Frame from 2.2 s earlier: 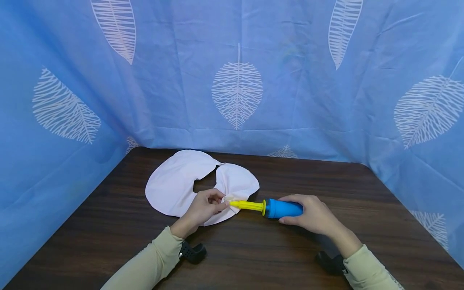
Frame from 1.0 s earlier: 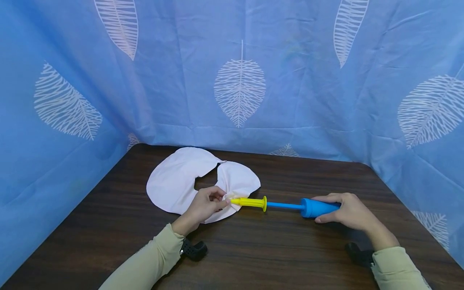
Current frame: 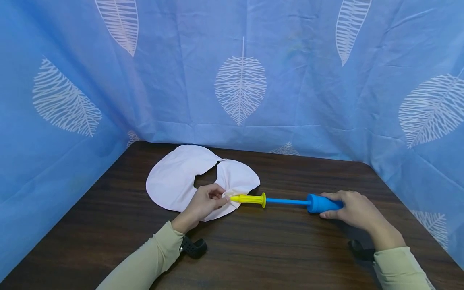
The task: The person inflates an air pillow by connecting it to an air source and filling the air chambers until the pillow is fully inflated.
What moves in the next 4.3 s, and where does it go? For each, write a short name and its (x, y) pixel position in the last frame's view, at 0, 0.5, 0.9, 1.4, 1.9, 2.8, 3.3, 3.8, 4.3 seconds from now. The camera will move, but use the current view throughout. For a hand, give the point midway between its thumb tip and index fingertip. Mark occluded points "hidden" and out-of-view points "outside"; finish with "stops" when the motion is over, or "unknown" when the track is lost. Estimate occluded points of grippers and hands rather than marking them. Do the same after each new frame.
blue and yellow hand pump: (316, 204) (289, 204) (276, 203) (282, 203) (303, 203) (317, 202) (314, 202) (299, 202) (277, 202)
right hand: (326, 205) (296, 203) (282, 203) (290, 204) (311, 204) (326, 203) (323, 203) (307, 203) (284, 202)

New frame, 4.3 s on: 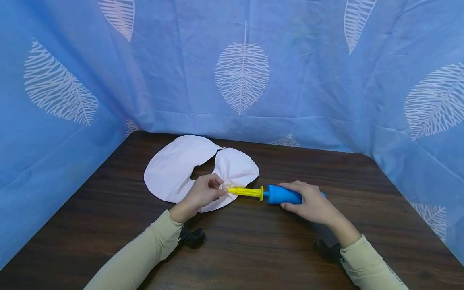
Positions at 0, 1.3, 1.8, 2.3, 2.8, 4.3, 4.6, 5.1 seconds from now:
blue and yellow hand pump: (278, 194) (273, 195) (283, 196) (310, 195) (304, 195) (300, 195) (311, 195) (315, 194)
right hand: (284, 194) (280, 194) (292, 195) (320, 195) (311, 194) (309, 194) (322, 194) (326, 194)

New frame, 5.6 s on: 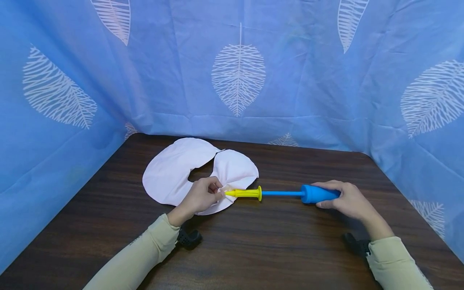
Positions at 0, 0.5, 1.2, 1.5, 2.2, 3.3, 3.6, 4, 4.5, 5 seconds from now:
blue and yellow hand pump: (311, 194) (294, 196) (277, 197) (274, 198) (273, 199) (296, 201) (294, 201) (275, 200) (276, 200) (287, 199)
right hand: (319, 193) (301, 195) (284, 196) (281, 196) (280, 197) (306, 200) (302, 200) (282, 200) (282, 200) (295, 198)

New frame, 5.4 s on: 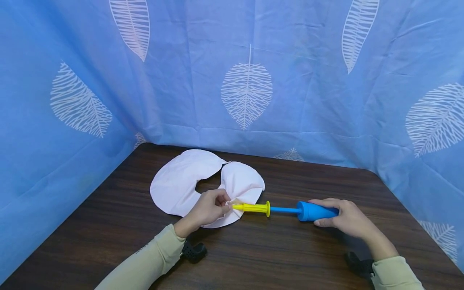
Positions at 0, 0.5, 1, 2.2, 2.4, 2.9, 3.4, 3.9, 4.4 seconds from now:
blue and yellow hand pump: (307, 212) (293, 210) (279, 211) (304, 210) (310, 210) (311, 210) (288, 209) (280, 209) (294, 210)
right hand: (316, 211) (300, 210) (285, 210) (313, 210) (318, 210) (319, 210) (295, 208) (288, 208) (303, 210)

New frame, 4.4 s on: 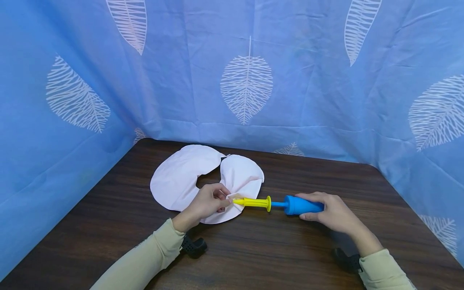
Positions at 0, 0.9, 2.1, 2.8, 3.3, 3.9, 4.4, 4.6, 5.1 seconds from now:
blue and yellow hand pump: (294, 205) (280, 204) (308, 206) (281, 205) (281, 205) (305, 205) (312, 205) (306, 204) (281, 205)
right hand: (303, 205) (289, 203) (318, 206) (290, 204) (288, 203) (313, 205) (320, 205) (314, 205) (287, 203)

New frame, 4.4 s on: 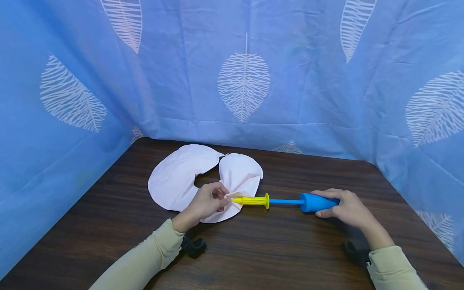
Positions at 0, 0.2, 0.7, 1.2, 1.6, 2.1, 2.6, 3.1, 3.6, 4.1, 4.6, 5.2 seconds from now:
blue and yellow hand pump: (310, 203) (304, 202) (279, 202) (280, 203) (303, 203) (310, 203) (280, 202) (288, 202) (313, 202) (293, 200) (280, 202) (318, 203)
right hand: (318, 203) (311, 202) (285, 201) (288, 202) (311, 203) (317, 202) (288, 201) (296, 202) (323, 202) (300, 200) (288, 201) (328, 203)

